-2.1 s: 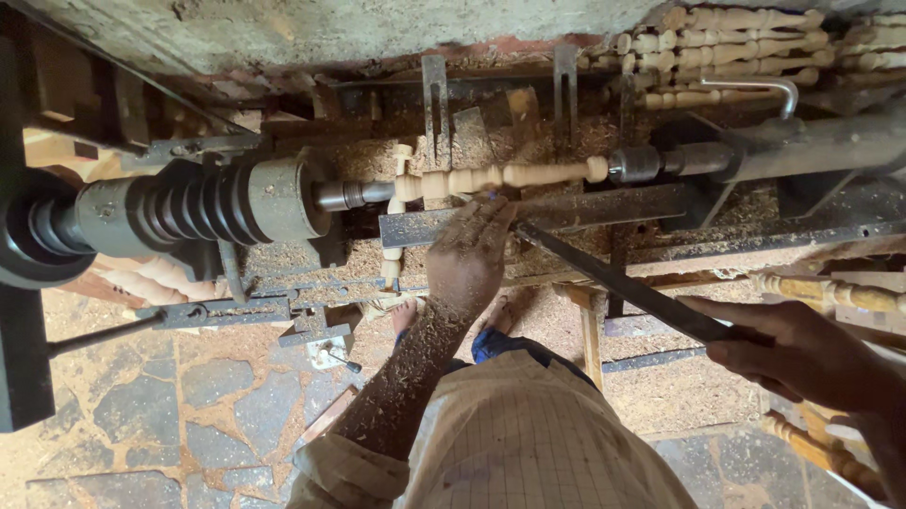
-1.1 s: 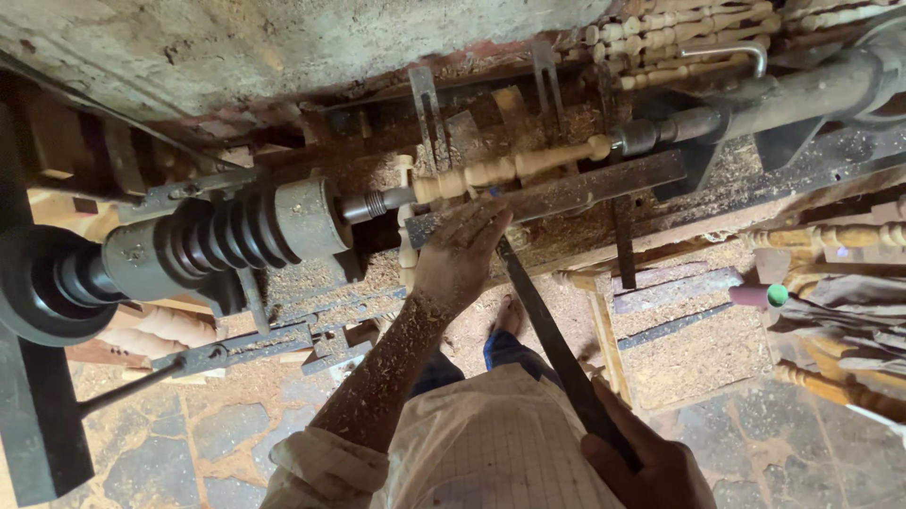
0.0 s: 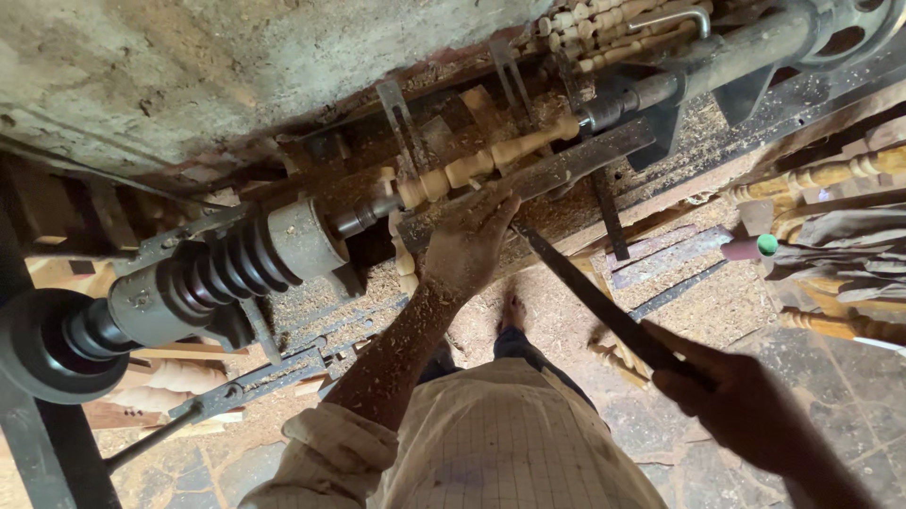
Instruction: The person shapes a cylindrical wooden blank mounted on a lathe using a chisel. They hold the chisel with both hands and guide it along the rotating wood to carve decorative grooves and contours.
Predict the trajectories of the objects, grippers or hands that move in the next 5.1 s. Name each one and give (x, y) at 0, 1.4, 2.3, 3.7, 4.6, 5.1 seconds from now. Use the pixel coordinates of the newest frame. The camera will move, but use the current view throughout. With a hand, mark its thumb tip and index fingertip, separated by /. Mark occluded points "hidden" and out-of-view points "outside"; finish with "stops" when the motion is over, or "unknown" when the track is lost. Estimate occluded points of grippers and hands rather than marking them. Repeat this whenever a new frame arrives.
dark pointed steel chisel: (587, 294) (547, 321) (606, 274) (651, 286) (506, 171) (506, 171)
left hand: (513, 209)/(520, 194) (528, 221)/(544, 193) (517, 207)/(525, 189) (427, 379)/(413, 353) (399, 487)/(394, 487) (401, 420)/(391, 422)
right hand: (653, 377)/(650, 334) (580, 422)/(609, 381) (687, 369)/(682, 329) (712, 327)/(692, 294) (584, 228)/(588, 208) (575, 219)/(578, 223)

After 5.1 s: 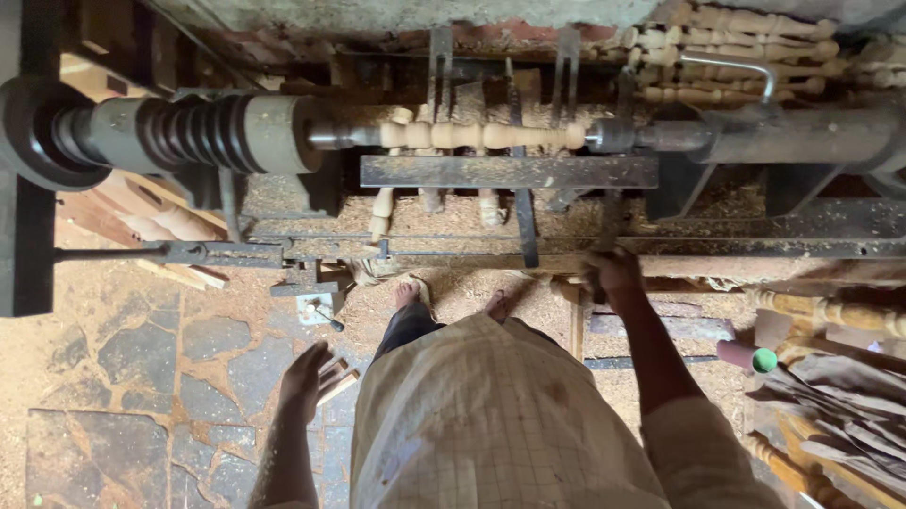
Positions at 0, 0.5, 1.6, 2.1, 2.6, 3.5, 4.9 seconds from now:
long rusty flat chisel: (612, 212) (609, 346) (473, 329) (462, 321) (493, 333) (480, 311) (531, 342)
left hand: (337, 346)/(331, 345) (392, 292)/(386, 273) (499, 235)/(522, 215) (490, 233)/(523, 208) (503, 224)/(522, 209) (495, 224)/(519, 202) (527, 223)/(551, 208)
right hand: (579, 243)/(580, 248) (589, 431)/(594, 421) (471, 501)/(519, 457) (447, 495)/(500, 453) outside/(547, 474) unknown

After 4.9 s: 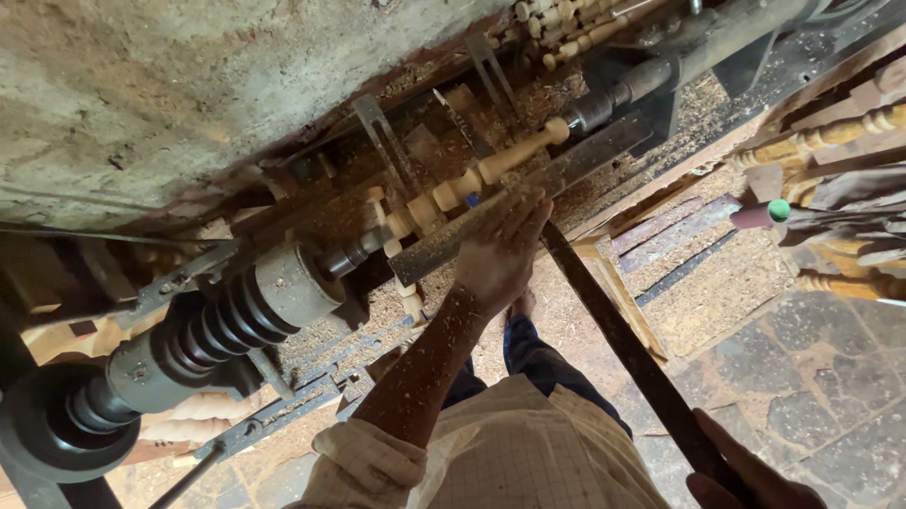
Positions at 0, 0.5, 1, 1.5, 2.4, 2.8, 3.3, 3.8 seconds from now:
long rusty flat chisel: (617, 332) (605, 341) (603, 336) (607, 316) (677, 281) (633, 312) (622, 323) (651, 332)
left hand: (534, 227)/(548, 203) (534, 219)/(550, 204) (540, 214)/(559, 190) (565, 197)/(578, 174) (550, 206)/(553, 190) (557, 220)/(560, 193) (570, 202)/(576, 182) (580, 234)/(589, 212)
right hand: (693, 469)/(711, 419) (661, 476)/(681, 424) (646, 471)/(669, 420) (637, 452)/(666, 409) (774, 376)/(768, 318) (716, 429)/(726, 377) (661, 451)/(687, 408) (698, 473)/(728, 432)

